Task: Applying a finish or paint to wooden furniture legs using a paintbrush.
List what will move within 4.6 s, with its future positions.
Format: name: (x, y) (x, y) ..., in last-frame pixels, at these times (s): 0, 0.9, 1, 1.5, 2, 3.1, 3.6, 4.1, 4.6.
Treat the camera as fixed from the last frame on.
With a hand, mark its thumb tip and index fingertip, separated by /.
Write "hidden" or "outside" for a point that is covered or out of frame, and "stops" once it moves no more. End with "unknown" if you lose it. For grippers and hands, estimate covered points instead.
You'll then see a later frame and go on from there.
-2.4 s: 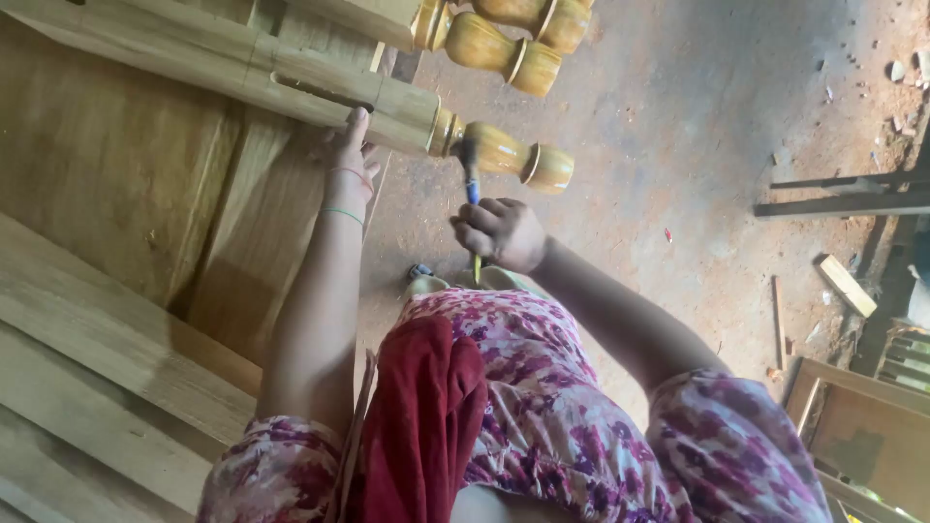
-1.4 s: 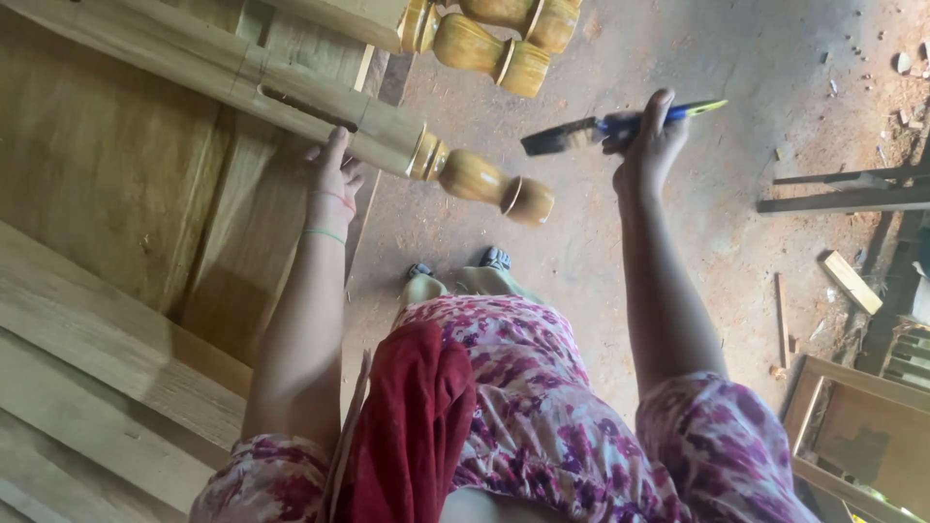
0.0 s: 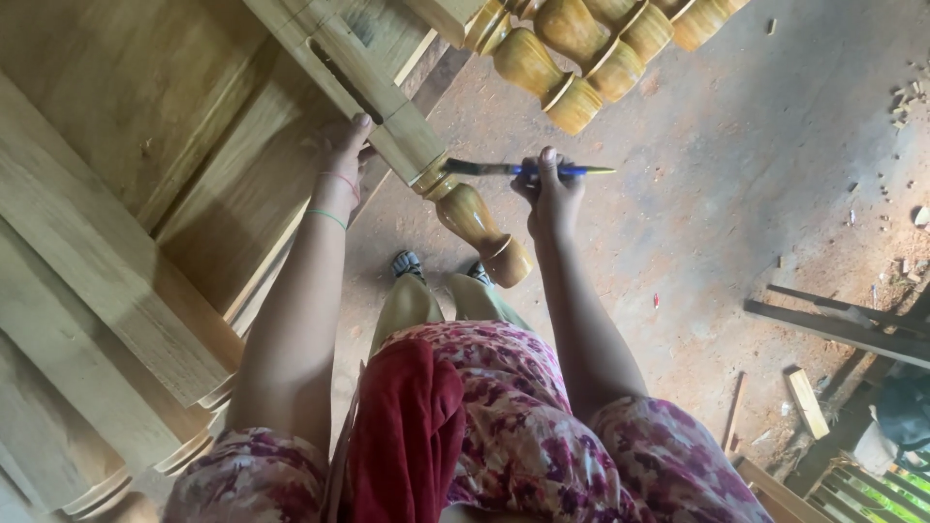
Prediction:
blue-handled paintbrush: (516, 170) (464, 221) (443, 231) (499, 204) (585, 190) (480, 204) (522, 220) (599, 353) (611, 367)
turned wooden leg with long slot: (371, 105) (328, 108) (320, 111) (262, 93) (251, 81) (333, 38) (278, 106) stops
pale turned wooden leg: (109, 259) (109, 259) (109, 259) (109, 259) (109, 259) (109, 259) (109, 259) (82, 293) (93, 223)
left hand: (368, 113)/(314, 137) (371, 112)/(326, 119) (367, 111)/(314, 116) (347, 103)/(302, 110) (338, 109)/(288, 90) (337, 52)/(300, 69) (328, 88)/(282, 83) (203, 348)/(147, 318) (224, 336)/(180, 314)
right hand: (552, 147)/(547, 159) (440, 248)/(466, 242) (416, 260)/(440, 254) (494, 199)/(503, 209) (623, 159)/(613, 172) (519, 226)/(494, 225) (548, 248)/(530, 241) (628, 378)/(606, 367) (650, 389)/(631, 381)

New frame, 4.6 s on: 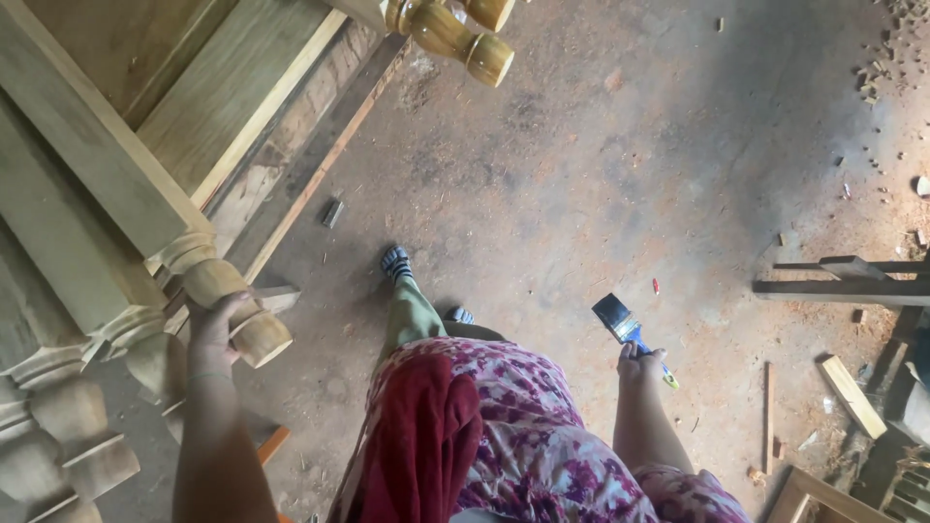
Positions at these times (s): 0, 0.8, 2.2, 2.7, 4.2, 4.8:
blue-handled paintbrush: (628, 331) (629, 412) (594, 215) (486, 112) (441, 99) (435, 125)
pale turned wooden leg: (116, 167) (196, 35) (233, 50) (256, 51) (312, 73) (318, 86)
left hand: (241, 294)/(196, 280) (364, 119)/(317, 128) (353, 70)/(335, 121) (324, 139)/(310, 146) (315, 89)/(343, 57) (307, 95)/(338, 59)
right hand: (669, 347)/(649, 343) (654, 445)/(636, 427) (631, 208)/(616, 226) (501, 94)/(518, 94) (455, 74)/(463, 78) (449, 106)/(452, 115)

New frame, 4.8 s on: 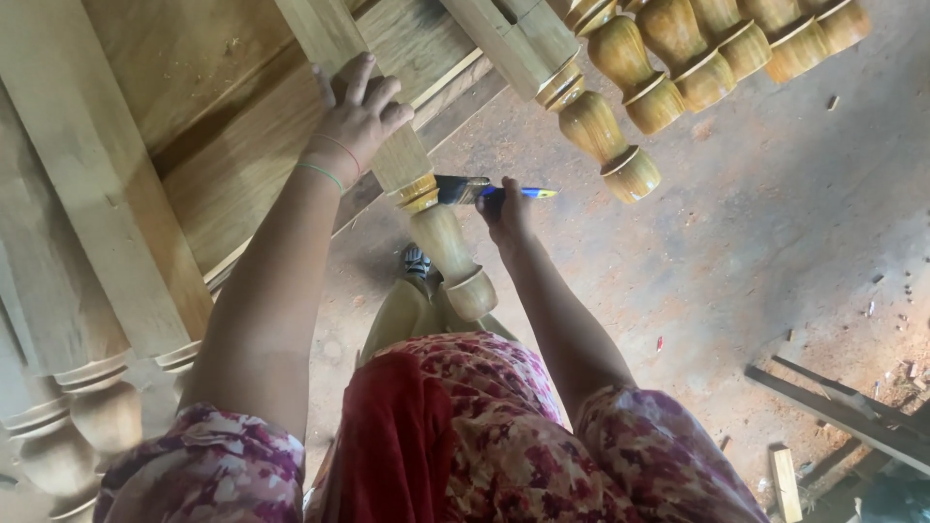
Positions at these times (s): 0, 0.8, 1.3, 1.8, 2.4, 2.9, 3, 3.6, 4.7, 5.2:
blue-handled paintbrush: (487, 190) (453, 246) (425, 270) (447, 306) (426, 341) (430, 236) (431, 227) (436, 221) (430, 232) (446, 220)
pale turned wooden leg: (378, 123) (400, 112) (380, 89) (363, 63) (336, 42) (330, 39) (327, 39) (328, 40) (334, 34) (377, 90)
left hand: (362, 136)/(407, 111) (391, 138)/(431, 95) (390, 115)/(431, 77) (385, 114)/(424, 77) (387, 120)/(419, 79) (381, 113)/(418, 81) (387, 115)/(417, 81) (387, 121)/(416, 85) (396, 113)/(420, 82) (375, 123)/(421, 91)
right hand: (508, 179)/(508, 185) (435, 249)/(436, 248) (413, 270)/(421, 261) (469, 320)/(460, 314) (503, 521)/(426, 373) (416, 277)/(434, 260) (416, 272)/(434, 257) (436, 231)/(422, 242) (428, 253)/(408, 266) (482, 249)/(477, 244)

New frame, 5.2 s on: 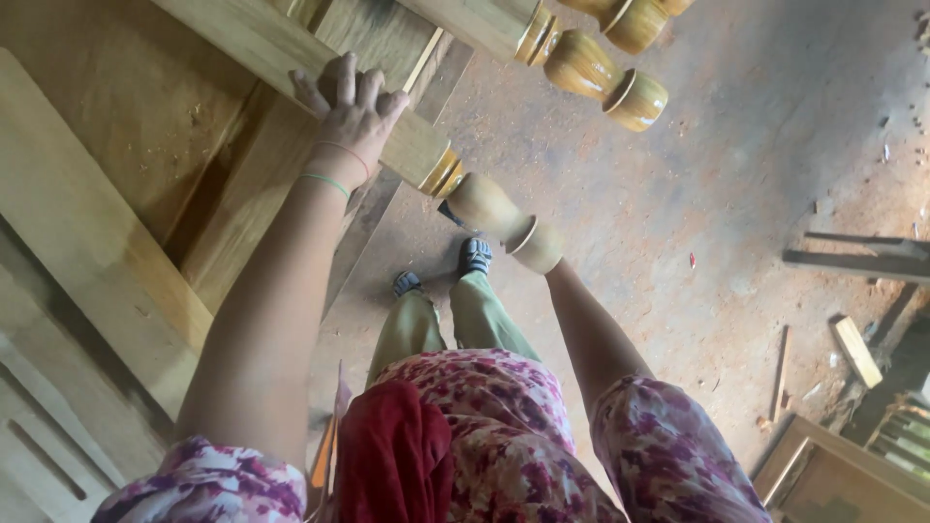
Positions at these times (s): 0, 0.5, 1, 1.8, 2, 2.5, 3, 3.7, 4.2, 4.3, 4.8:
blue-handled paintbrush: (453, 214) (457, 198) (481, 181) (481, 190) (483, 187) (503, 165) (483, 168) (500, 196) (522, 201) (521, 200) (502, 179)
pale turned wooden leg: (356, 109) (357, 129) (363, 127) (358, 131) (359, 129) (357, 125) (353, 122) (319, 100) (300, 85) (299, 83) (286, 76)
left hand: (366, 141)/(400, 95) (350, 150)/(388, 121) (359, 147)/(395, 107) (346, 152)/(385, 120) (350, 156)/(387, 116) (349, 148)/(385, 113) (353, 143)/(381, 114) (348, 132)/(373, 93) (349, 141)/(372, 79) (347, 141)/(372, 78) (344, 134)/(368, 84)
right hand: (497, 230)/(491, 226) (470, 212)/(463, 212) (497, 195)/(493, 179) (499, 178)/(503, 170) (483, 171)/(506, 163) (514, 158)/(514, 158) (489, 176)/(490, 164) (533, 203)/(543, 202) (566, 218)/(566, 200) (561, 216)/(574, 200) (531, 143)/(543, 143)

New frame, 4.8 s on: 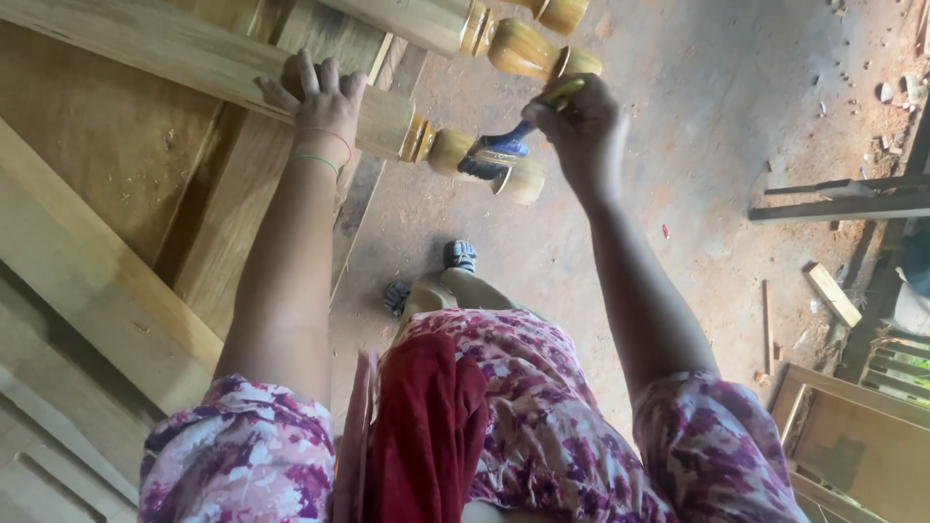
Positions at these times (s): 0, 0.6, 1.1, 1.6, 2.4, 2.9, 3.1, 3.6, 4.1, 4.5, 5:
blue-handled paintbrush: (510, 141) (448, 143) (472, 144) (462, 119) (509, 119) (515, 100) (481, 121) (491, 97) (533, 130) (446, 100) (540, 115)
pale turned wooden leg: (276, 83) (262, 84) (270, 84) (257, 80) (263, 86) (259, 87) (261, 82) (254, 93) (260, 88) (259, 87) (272, 81)
left hand: (338, 134)/(357, 81) (336, 138)/(356, 79) (340, 126)/(358, 76) (348, 127)/(356, 80) (352, 120)/(353, 95) (328, 139)/(343, 129) (362, 161)/(347, 116) (339, 150)/(357, 101) (338, 149)/(357, 99) (339, 130)/(357, 103) (342, 139)/(361, 96)
right hand: (533, 103)/(546, 99) (450, 131)/(464, 113) (476, 131)/(491, 114) (458, 79)/(464, 65) (528, 70)/(540, 48) (531, 60)/(540, 42) (498, 81)/(506, 62) (496, 65)/(516, 46) (546, 87)/(559, 59) (441, 72)/(451, 42) (550, 97)/(565, 85)

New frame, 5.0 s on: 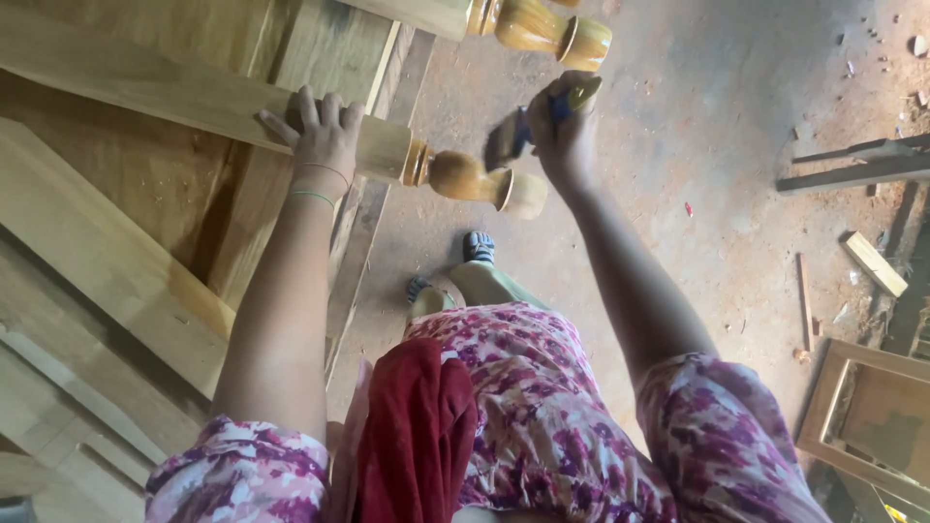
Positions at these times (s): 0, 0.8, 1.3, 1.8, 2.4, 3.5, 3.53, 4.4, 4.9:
blue-handled paintbrush: (530, 122) (487, 111) (464, 126) (460, 134) (455, 158) (527, 170) (530, 164) (501, 147) (519, 131)
pale turned wooden leg: (269, 109) (266, 127) (250, 131) (261, 134) (257, 136) (259, 134) (261, 133) (260, 128) (259, 137)
left hand: (342, 157)/(355, 113) (341, 164)/(343, 151) (343, 188)/(328, 166) (349, 172)/(325, 158) (354, 175)/(327, 159) (343, 185)/(336, 136) (342, 184)/(336, 136) (339, 180)/(336, 136) (327, 192)/(329, 142)
right hand: (540, 102)/(553, 90) (497, 86)/(507, 78) (480, 92)/(496, 86) (481, 103)/(492, 107) (476, 122)/(487, 125) (545, 141)/(553, 145) (547, 134)/(556, 139) (519, 117)/(526, 111) (519, 102)/(532, 94)

